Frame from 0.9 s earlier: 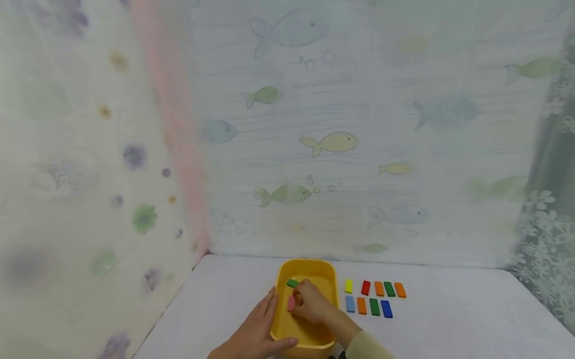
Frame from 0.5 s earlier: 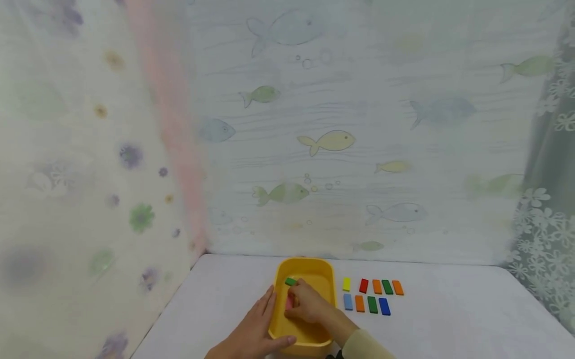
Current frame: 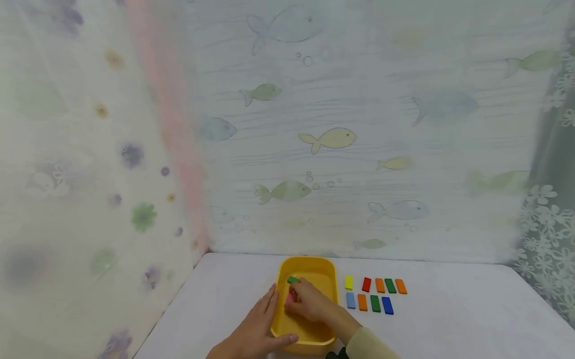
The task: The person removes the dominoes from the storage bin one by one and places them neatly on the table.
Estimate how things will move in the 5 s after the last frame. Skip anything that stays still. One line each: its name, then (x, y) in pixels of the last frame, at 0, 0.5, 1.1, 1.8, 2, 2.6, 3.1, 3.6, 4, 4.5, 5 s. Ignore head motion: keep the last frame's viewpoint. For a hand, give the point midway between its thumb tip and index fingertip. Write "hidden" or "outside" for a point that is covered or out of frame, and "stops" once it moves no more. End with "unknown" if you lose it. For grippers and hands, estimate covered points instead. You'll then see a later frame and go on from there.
pink domino: (291, 297) (293, 291) (329, 292) (387, 295) (393, 296) (400, 303) stops
right hand: (284, 300) (288, 291) (325, 293) (379, 294) (386, 296) (393, 303) (392, 307) (392, 303) (376, 290) (340, 289) (305, 298)

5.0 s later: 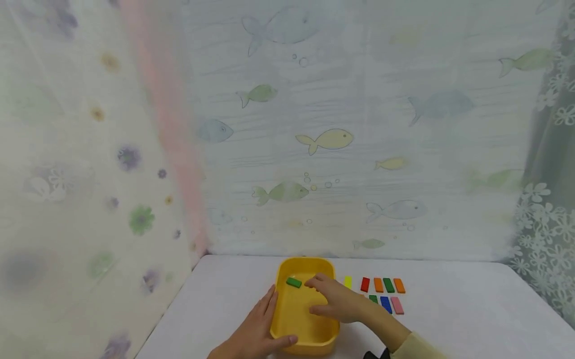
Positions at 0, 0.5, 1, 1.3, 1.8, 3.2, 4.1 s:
green domino: (294, 282) (294, 282) (293, 282) (289, 287) (288, 298) (378, 287) (412, 302)
right hand: (304, 298) (293, 288) (292, 289) (289, 291) (283, 298) (369, 290) (405, 304)

